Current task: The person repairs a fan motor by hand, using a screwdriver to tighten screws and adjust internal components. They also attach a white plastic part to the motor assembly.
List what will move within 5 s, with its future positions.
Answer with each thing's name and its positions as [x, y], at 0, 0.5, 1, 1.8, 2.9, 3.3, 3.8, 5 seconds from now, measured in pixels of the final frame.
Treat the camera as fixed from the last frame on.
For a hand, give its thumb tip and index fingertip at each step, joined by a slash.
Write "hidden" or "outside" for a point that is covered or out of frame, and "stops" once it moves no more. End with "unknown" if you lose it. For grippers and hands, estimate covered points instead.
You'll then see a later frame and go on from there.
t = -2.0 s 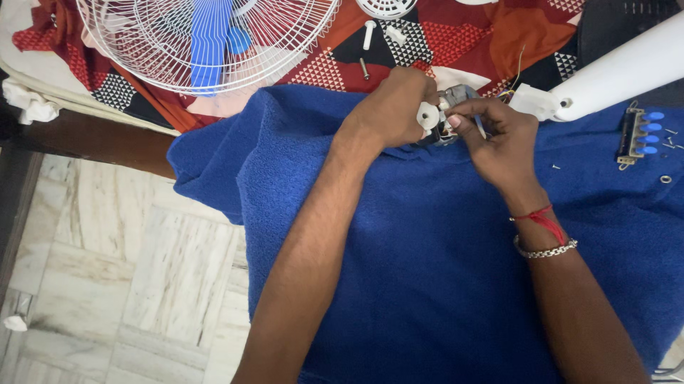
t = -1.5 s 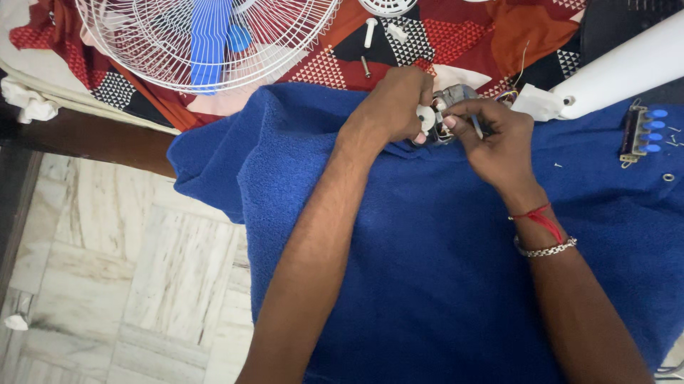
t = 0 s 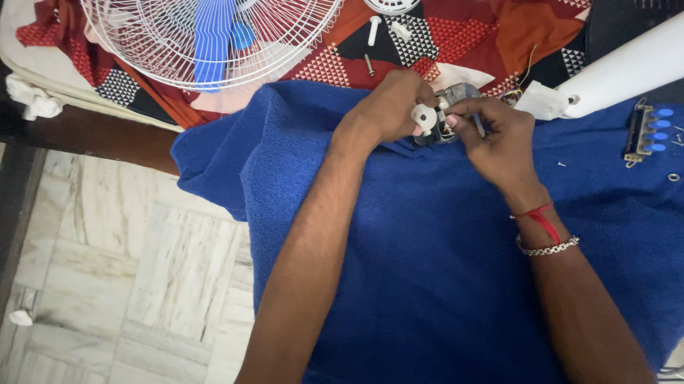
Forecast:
round white plastic crank disc: [424, 116] [426, 117] [424, 117] [428, 114] [447, 113] [446, 113] [446, 113] [443, 121]
small blue screwdriver: [479, 125] [480, 124] [479, 124] [486, 121] hidden hidden hidden [481, 91]
left hand: [423, 129]/[436, 101] [432, 125]/[449, 86] [431, 127]/[447, 91] [431, 145]/[428, 94] [450, 129]/[445, 100] [446, 130]/[446, 99] [443, 130]/[447, 104] [442, 116]/[443, 103]
right hand: [451, 117]/[454, 109] [454, 116]/[457, 106] [451, 115]/[455, 108] [459, 112]/[463, 104] [456, 122]/[461, 114] [452, 124]/[460, 119] [456, 128]/[455, 120] [475, 130]/[454, 114]

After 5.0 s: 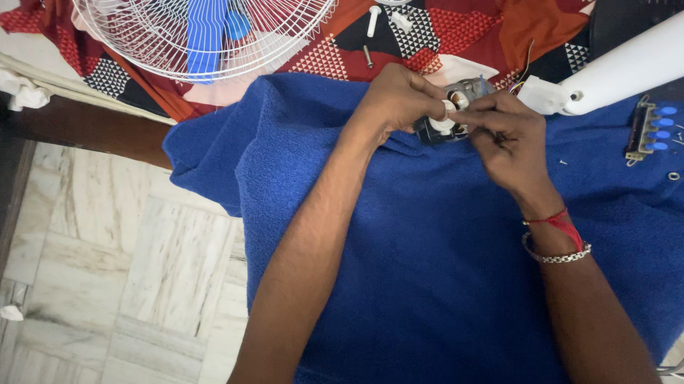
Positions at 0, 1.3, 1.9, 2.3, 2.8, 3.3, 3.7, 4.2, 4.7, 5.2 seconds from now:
small blue screwdriver: [482, 87] [495, 97] [480, 108] [484, 107] [484, 107] [475, 108] [472, 108] [473, 107] stops
left hand: [442, 113]/[443, 100] [442, 114]/[427, 114] [442, 115]/[433, 115] [442, 116]/[435, 113] [442, 117]/[436, 113] [442, 116]/[438, 112] [435, 134]/[438, 110] [438, 137]/[450, 97] stops
right hand: [475, 128]/[455, 111] [513, 92]/[512, 82] [490, 104]/[495, 100] [496, 102]/[500, 99] [494, 103]/[499, 99] [486, 100]/[502, 72] [490, 104]/[486, 86] [490, 101]/[492, 72] [492, 100]/[498, 81] [494, 96]/[496, 78]

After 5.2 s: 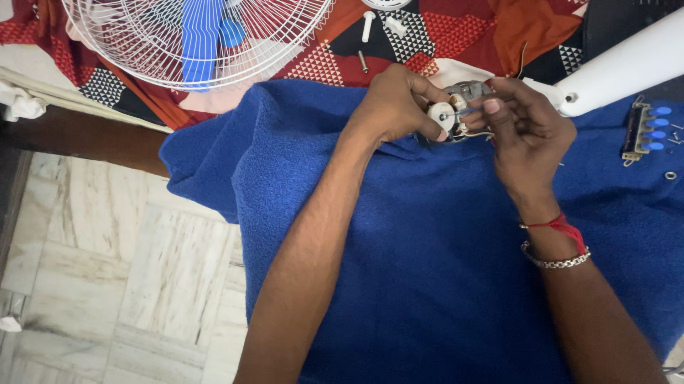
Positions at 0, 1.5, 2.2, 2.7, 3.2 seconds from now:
left hand: [439, 140]/[446, 100] [438, 118]/[442, 101] stops

